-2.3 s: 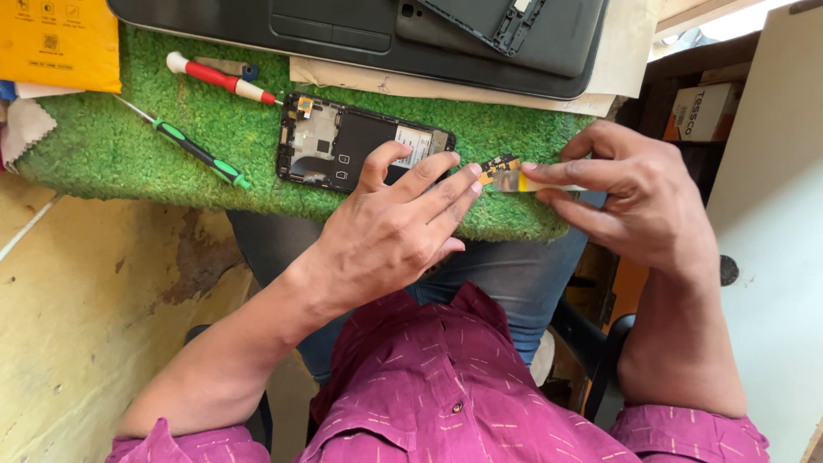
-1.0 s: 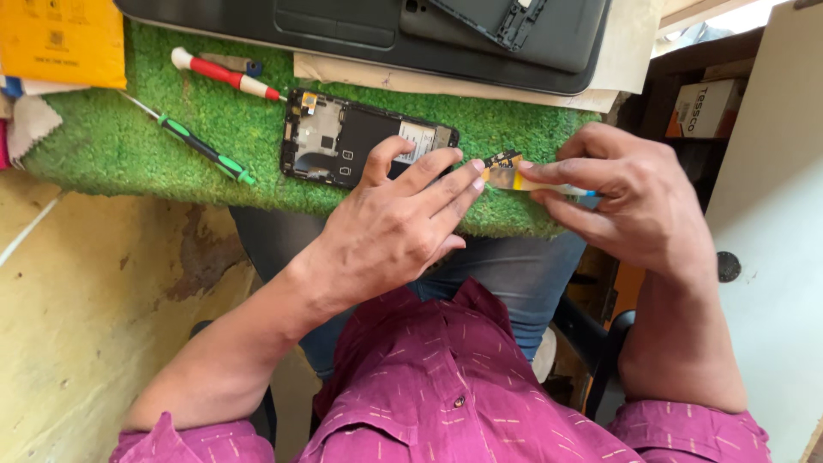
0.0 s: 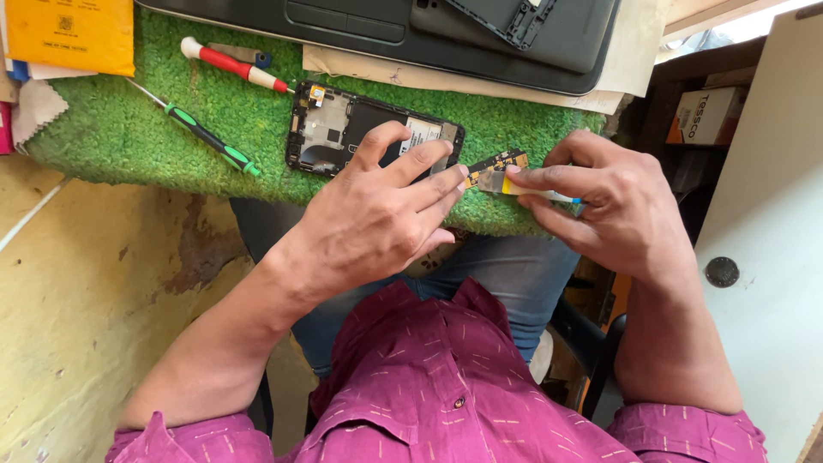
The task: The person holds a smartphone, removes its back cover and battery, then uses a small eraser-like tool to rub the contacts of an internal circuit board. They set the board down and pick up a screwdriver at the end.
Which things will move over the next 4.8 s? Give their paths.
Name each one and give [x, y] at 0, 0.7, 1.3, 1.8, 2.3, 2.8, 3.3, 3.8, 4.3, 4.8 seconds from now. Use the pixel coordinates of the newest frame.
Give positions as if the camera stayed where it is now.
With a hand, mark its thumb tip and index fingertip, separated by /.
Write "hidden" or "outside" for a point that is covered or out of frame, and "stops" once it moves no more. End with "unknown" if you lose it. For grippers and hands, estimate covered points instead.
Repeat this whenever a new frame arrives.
flat metal scraper tool with white, yellow and blue handle: [530, 190] [531, 186] [526, 192] [518, 194] [516, 196] [530, 190] [529, 187] [524, 189] [560, 183] [560, 181]
left hand: [445, 240]/[456, 183] [448, 247]/[457, 184] [446, 248]/[458, 182] [451, 227]/[459, 180] [450, 215]/[456, 178] [439, 214]/[450, 182] [447, 208]/[453, 179] [452, 207]/[459, 178] [441, 217]/[450, 191] [443, 216]/[461, 183]
right hand: [529, 201]/[517, 173] [534, 199]/[518, 171] [524, 203]/[511, 177] [520, 207]/[505, 178] [517, 208]/[502, 181] [527, 201]/[511, 173] [523, 198]/[506, 170] [521, 201]/[502, 171] [561, 194]/[550, 162] [554, 189]/[543, 160]

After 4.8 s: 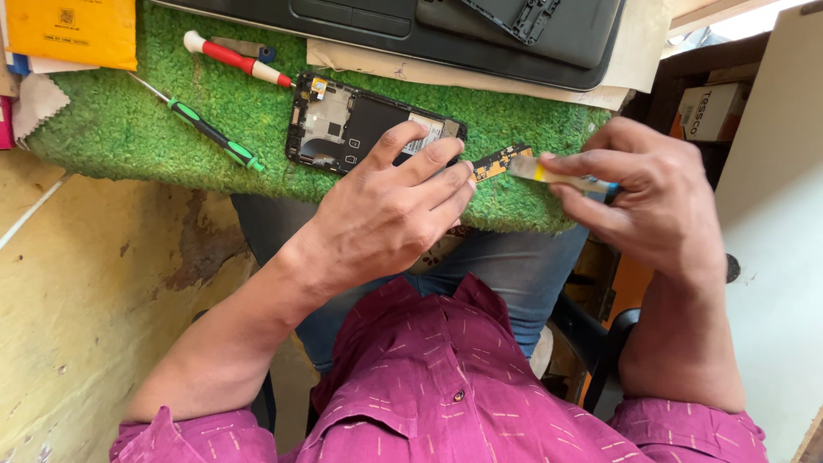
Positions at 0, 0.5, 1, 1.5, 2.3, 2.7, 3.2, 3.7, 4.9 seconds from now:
flat metal scraper tool with white, yellow and blue handle: [563, 177] [556, 177] [539, 181] [533, 173] [531, 157] [530, 160] [572, 149] [577, 151] [577, 165]
small black and gold circuit board: [499, 163] [499, 163] [500, 161] [500, 155] [501, 144] [499, 143] [495, 144] [494, 147] [513, 155]
left hand: [446, 212]/[464, 179] [448, 214]/[466, 178] [452, 215]/[466, 177] [460, 215]/[468, 172] [471, 197]/[475, 152] [466, 211]/[470, 157] [477, 230]/[472, 165] [478, 234]/[476, 166] [492, 239]/[510, 161]
right hand: [557, 185]/[546, 156] [548, 187]/[537, 159] [533, 194]/[522, 163] [533, 187]/[523, 160] [529, 167]/[524, 139] [532, 170]/[521, 145] [568, 159]/[562, 127] [569, 163]/[566, 131] [561, 159]/[558, 136]

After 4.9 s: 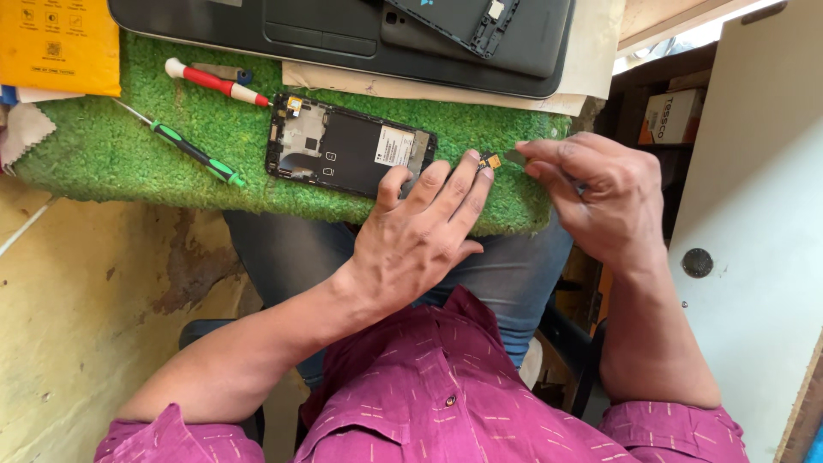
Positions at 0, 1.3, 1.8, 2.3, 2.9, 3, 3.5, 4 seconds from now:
flat metal scraper tool with white, yellow and blue handle: [547, 170] [539, 170] [535, 177] [538, 172] [537, 168] [532, 176] stops
right hand: [532, 165]/[526, 144] [517, 159]/[522, 147] [514, 161]/[520, 150] [516, 161]/[520, 149] [515, 154]/[519, 145] [511, 159]/[516, 153] stops

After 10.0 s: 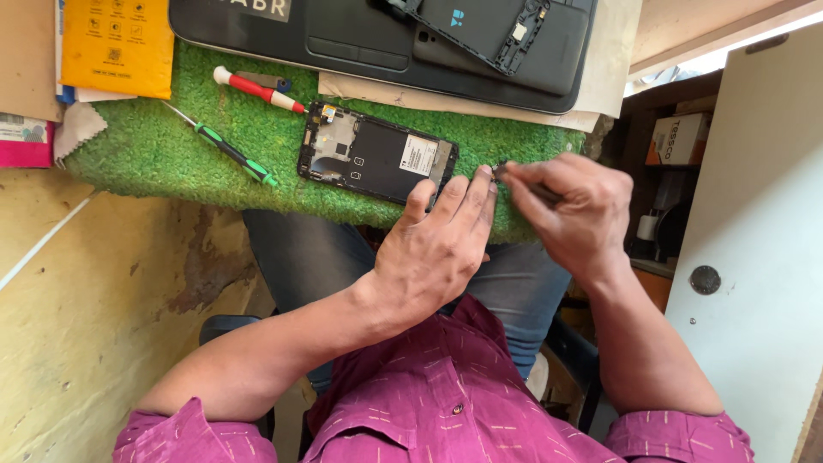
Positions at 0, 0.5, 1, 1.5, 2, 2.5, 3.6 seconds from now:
flat metal scraper tool with white, yellow and blue handle: [535, 186] [541, 182] [539, 188] [533, 181] [519, 157] [473, 141] [473, 141]
small black and gold circuit board: [495, 172] [497, 173] [497, 173] [481, 189] [485, 184] stops
green and black screwdriver: [225, 147] [225, 147] [225, 147] [225, 147] [225, 147] [225, 147] [290, 102]
left hand: [477, 247]/[487, 182] [477, 250]/[488, 184] [476, 249]/[488, 184] [493, 212]/[476, 183] [418, 159]/[399, 164] [206, 104]/[194, 103] [306, 115]/[297, 116]
right hand: [513, 175]/[519, 167] [515, 169]/[522, 159] [517, 175]/[521, 167] [531, 177]/[526, 155] [513, 148]/[512, 131] [509, 112]/[503, 104] [497, 126]/[506, 125]

